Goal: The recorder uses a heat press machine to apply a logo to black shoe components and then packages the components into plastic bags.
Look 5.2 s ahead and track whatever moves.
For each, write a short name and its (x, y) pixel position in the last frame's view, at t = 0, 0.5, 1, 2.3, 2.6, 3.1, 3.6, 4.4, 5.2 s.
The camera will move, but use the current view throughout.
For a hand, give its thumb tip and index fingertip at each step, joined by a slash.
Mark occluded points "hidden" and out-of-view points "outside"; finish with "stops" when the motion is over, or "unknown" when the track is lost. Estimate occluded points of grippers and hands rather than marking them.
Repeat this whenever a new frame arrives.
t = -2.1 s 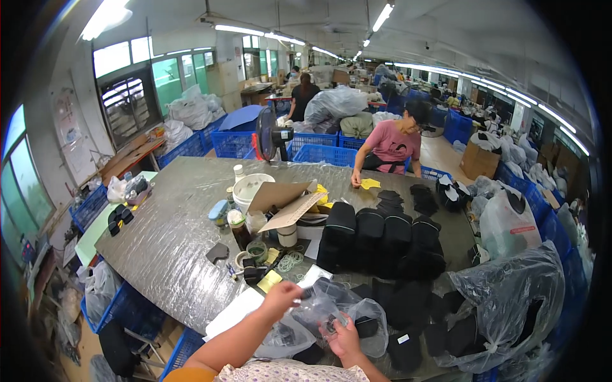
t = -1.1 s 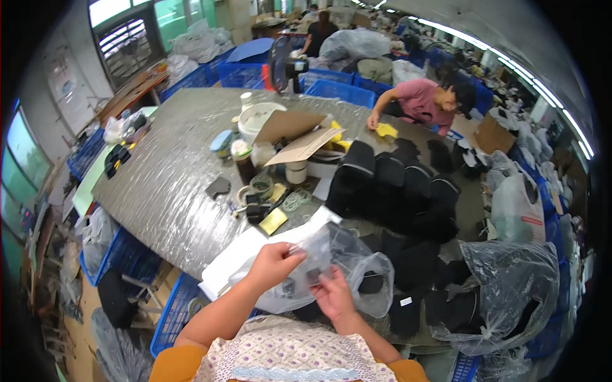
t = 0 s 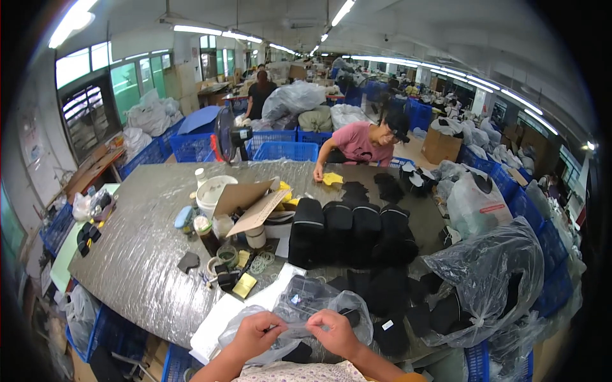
small clear zip bag: (296, 329) (289, 336) (299, 331) (311, 323) (280, 338) hidden hidden hidden hidden
translucent white plastic bag: (263, 346) (263, 346) (263, 346) (259, 338) (255, 338) (250, 332) (257, 343) (237, 325) (236, 341)
left hand: (282, 332)/(280, 328) (284, 337)/(283, 335) (291, 333)/(290, 330) (244, 339)/(233, 331) (247, 330)/(240, 335) (258, 338)/(257, 341) (249, 371)/(244, 341) (234, 321)/(234, 317) (251, 340)/(249, 317)
right hand: (306, 330)/(308, 326) (295, 337)/(297, 334) (305, 333)/(308, 331) (322, 323)/(314, 324) (288, 341)/(277, 338) (255, 328)/(248, 325) (293, 358)/(292, 335) (261, 322)/(259, 301) (230, 337)/(229, 310)

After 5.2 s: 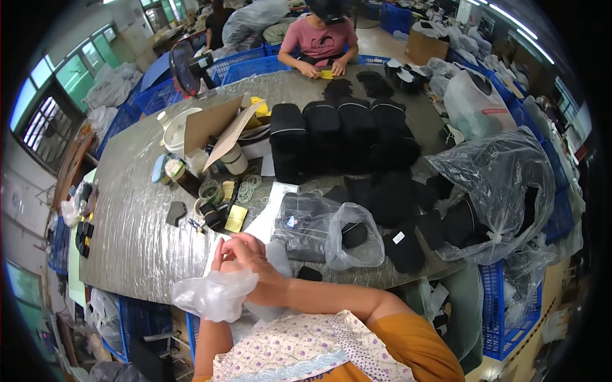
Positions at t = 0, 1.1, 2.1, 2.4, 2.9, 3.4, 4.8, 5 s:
clear plastic bag of black items: (325, 231) (256, 230) (260, 262) (265, 273) (272, 270) (288, 268) (287, 276) (288, 278)
left hand: (253, 281)/(244, 255) (263, 258)/(273, 244) (283, 261)/(291, 251) (281, 262)/(288, 252) (278, 267)/(284, 252) (270, 274)/(272, 242) (281, 265)/(274, 254) (282, 266)/(273, 249)
right hand: (228, 286)/(219, 255) (257, 282)/(249, 278) (279, 270)/(261, 238) (282, 274)/(265, 257) (263, 254)/(260, 246) (274, 274)/(264, 264) (280, 274)/(277, 256) (281, 275)/(277, 258)

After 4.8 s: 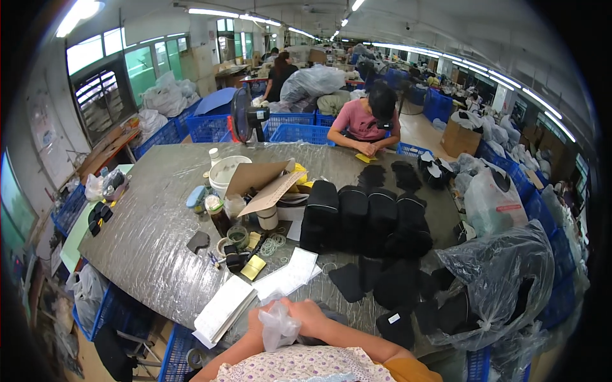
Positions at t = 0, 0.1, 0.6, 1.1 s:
clear plastic bag of black items: (285, 329) (286, 330) (290, 331) (297, 317)
left hand: (282, 318)/(278, 307) (283, 319)/(279, 302) (287, 308)/(285, 310) (288, 305)/(283, 300)
right hand: (281, 324)/(283, 308) (282, 325)/(283, 310) (287, 329)/(280, 316) (296, 310)/(296, 310)

